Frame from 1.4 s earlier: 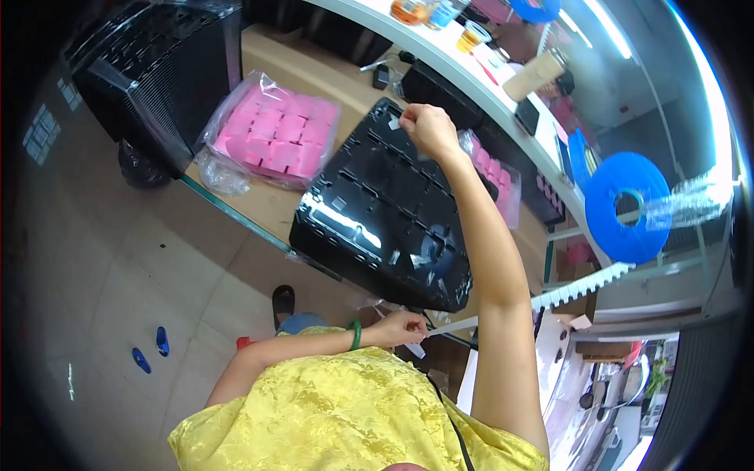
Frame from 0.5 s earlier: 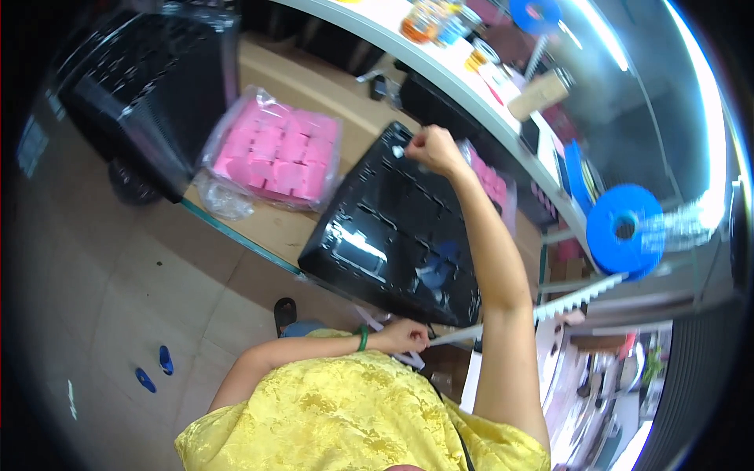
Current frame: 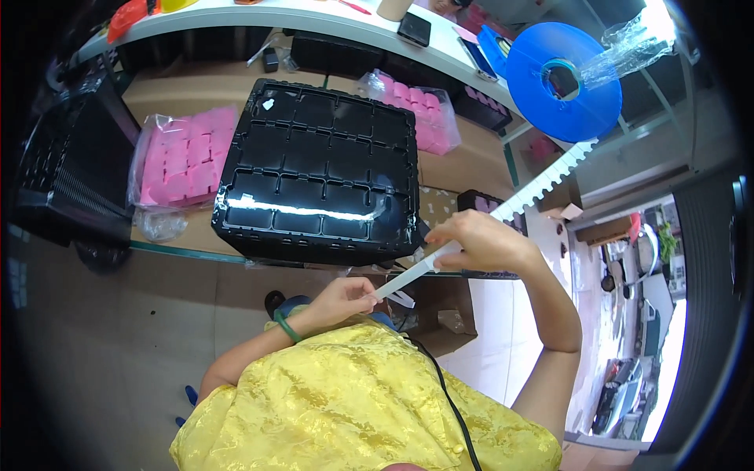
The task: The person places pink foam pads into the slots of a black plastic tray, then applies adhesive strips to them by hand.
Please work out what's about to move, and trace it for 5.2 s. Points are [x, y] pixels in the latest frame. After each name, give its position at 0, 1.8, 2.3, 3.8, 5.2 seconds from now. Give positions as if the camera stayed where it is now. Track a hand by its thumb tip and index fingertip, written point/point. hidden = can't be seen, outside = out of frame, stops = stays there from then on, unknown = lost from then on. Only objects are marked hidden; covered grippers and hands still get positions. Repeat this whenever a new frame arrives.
white adhesive tab strip: [509, 208] [556, 194] [565, 175] [404, 67] [514, 169]
left hand: [376, 301]/[376, 305] [283, 92]/[282, 89] [461, 244]/[453, 212] [256, 114]/[252, 114] [255, 212]/[265, 182]
right hand: [442, 264]/[438, 243] [451, 245]/[444, 237] [496, 247]/[486, 219] [287, 101]/[300, 102] [441, 225]/[434, 218]

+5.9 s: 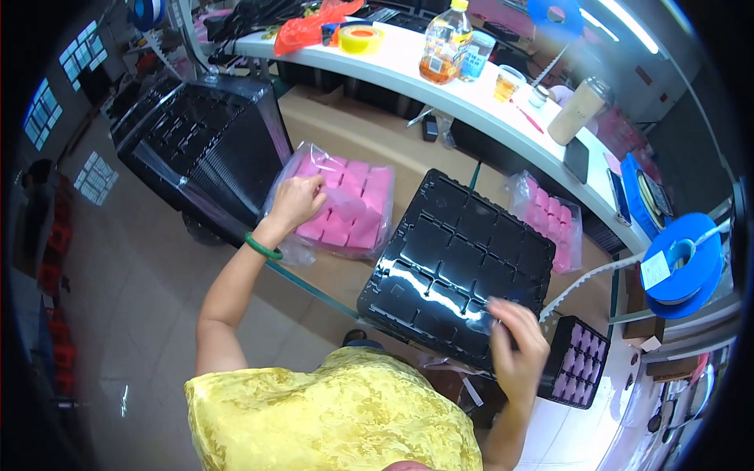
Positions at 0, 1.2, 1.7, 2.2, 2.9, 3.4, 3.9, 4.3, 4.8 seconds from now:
pink foam pad sheet: [342, 203] [487, 261] [476, 271] [510, 234] [476, 265] [477, 275] [477, 276] [465, 267] [472, 274]
left hand: [322, 192]/[320, 188] [401, 246]/[434, 243] [404, 273]/[432, 267] [450, 209]/[469, 206] [395, 267]/[413, 258] [377, 289]/[401, 278] [386, 283]/[417, 275] [445, 215]/[447, 198] [413, 277]/[421, 242]
right hand: [496, 325]/[497, 309] [524, 328]/[521, 309] [515, 342]/[511, 323] [566, 315]/[564, 288] [515, 345]/[517, 332] [513, 363]/[511, 348] [515, 358]/[509, 346] [519, 260]/[521, 245] [501, 329]/[513, 316]

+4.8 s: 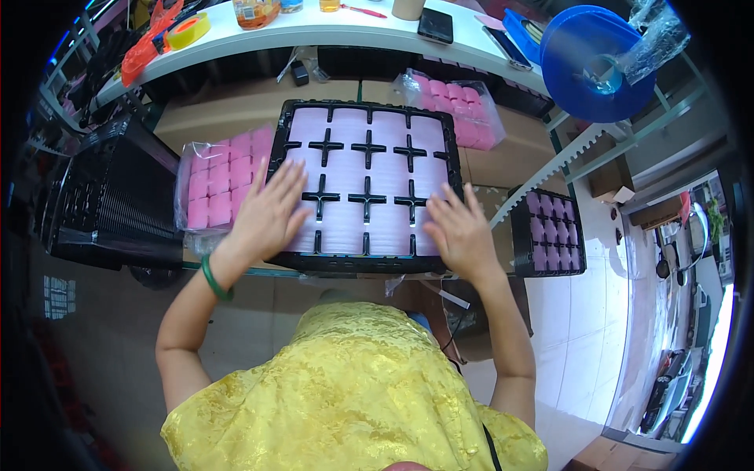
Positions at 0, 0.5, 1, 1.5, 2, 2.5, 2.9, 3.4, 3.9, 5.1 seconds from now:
black plastic tray: [366, 177] [366, 177] [399, 178] [563, 267] [548, 236] [556, 234] stops
pink foam pad sheet: [366, 179] [366, 179] [396, 181] [560, 269] [548, 236] [556, 234] [563, 235] stops
white adhesive tab strip: [545, 172] [545, 172] [545, 172] [545, 172] [545, 172] [545, 172] [561, 182] [575, 228] [578, 257] [577, 254]
small white adhesive tab: hidden hidden hidden hidden hidden hidden hidden [486, 269] [434, 224] [432, 227]
left hand: [307, 208]/[301, 171] [275, 210]/[271, 193] [254, 193]/[254, 171] [517, 262]/[515, 246] [518, 234]/[512, 225] [523, 239]/[517, 227] [482, 240]/[475, 233] [464, 278]/[462, 275] [485, 307]/[485, 306] [486, 303]/[485, 302]
right hand: [427, 222]/[435, 204] [472, 214]/[474, 206] [502, 222]/[501, 212] [591, 299]/[586, 300] [580, 247]/[579, 251] [576, 237]/[582, 240] [493, 240]/[488, 231] [492, 273]/[489, 271] [438, 217]/[441, 211] [437, 221]/[439, 217]

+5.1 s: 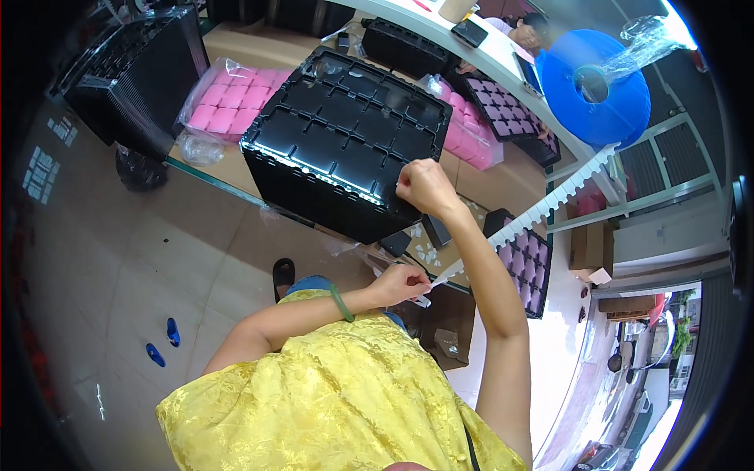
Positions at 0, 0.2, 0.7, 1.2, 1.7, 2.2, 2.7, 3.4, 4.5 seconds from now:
white adhesive tab strip: [530, 217] [529, 207] [518, 211] [529, 203] [535, 194] [533, 204] [532, 202] stops
small white adhesive tab: [398, 188] [413, 228] hidden hidden hidden hidden hidden hidden hidden
small white adhesive tab: hidden hidden hidden [435, 125] [429, 118] [430, 110] [435, 119] [443, 133] [428, 122]
left hand: [429, 289]/[428, 289] [425, 287]/[423, 286] [416, 278]/[414, 281] [421, 283]/[419, 286] [424, 276]/[420, 279] [426, 277]/[422, 281] [425, 280]/[422, 283] [415, 267]/[411, 269] [413, 272]/[409, 274]
right hand: [405, 184]/[408, 183] [428, 232]/[432, 236] [434, 279]/[433, 274] [444, 124]/[447, 124] [432, 115]/[434, 115] [436, 111]/[442, 114] [416, 112]/[421, 109] [452, 134]/[456, 137] [432, 120]/[436, 119]

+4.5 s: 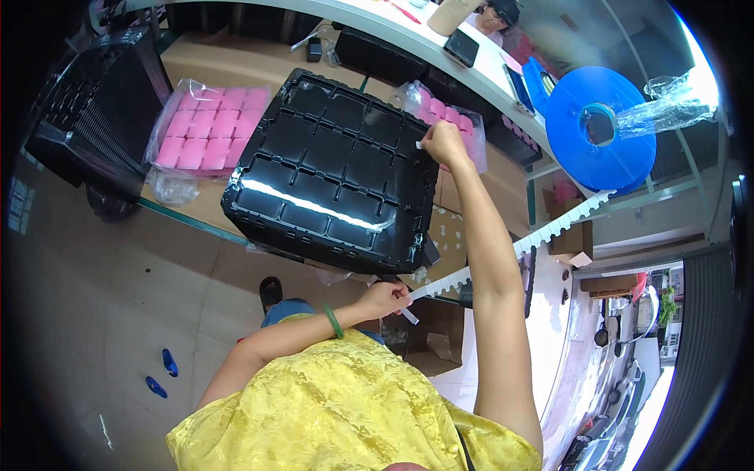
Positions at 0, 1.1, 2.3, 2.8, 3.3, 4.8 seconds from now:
white adhesive tab strip: [524, 244] [508, 239] [512, 247] [511, 245] [507, 252] [506, 260]
left hand: [410, 301]/[406, 302] [405, 293]/[400, 295] [397, 294]/[392, 297] [389, 291]/[384, 294] stops
right hand: [423, 143]/[426, 141] [458, 315]/[468, 315] [273, 169]/[279, 165] [284, 169]/[284, 167] [284, 178]/[287, 172] [416, 305]/[418, 307]

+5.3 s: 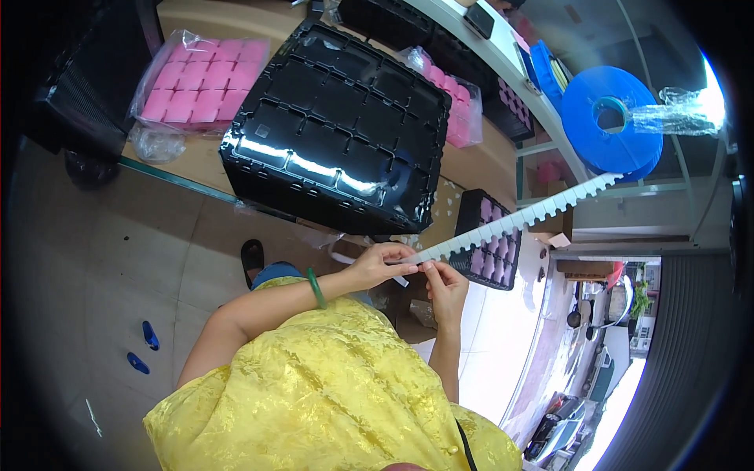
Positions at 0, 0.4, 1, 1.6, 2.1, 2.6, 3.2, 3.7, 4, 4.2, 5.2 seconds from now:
pink foam pad sheet: [203, 82] [203, 82] [203, 82] [203, 82] [203, 82] [203, 82] [205, 82] [203, 85] [214, 58] [299, 4] [401, 71]
white adhesive tab strip: [512, 221] [507, 208] [533, 217] [535, 201] [475, 207] [532, 197] stops
small white adhesive tab: hidden [437, 266] [328, 50] [333, 66] hidden hidden hidden hidden hidden hidden hidden
left hand: [412, 270]/[415, 261] [406, 258]/[404, 258] [412, 269]/[404, 268] [404, 261]/[393, 262] [379, 283]/[386, 250] [220, 120]/[220, 111] [236, 98]/[239, 93] [232, 100]/[232, 99] [242, 29]/[243, 22] [264, 24]/outside [321, 59]/[318, 23]
right hand: [427, 263]/[422, 264] [446, 269]/[446, 266] [333, 43]/[337, 40] [332, 52]/[334, 51] [437, 257]/[443, 255] [435, 287]/[436, 277] [304, 97]/[299, 87] [278, 96]/[274, 85] [260, 28]/[259, 10] outside [457, 162]/[454, 144]

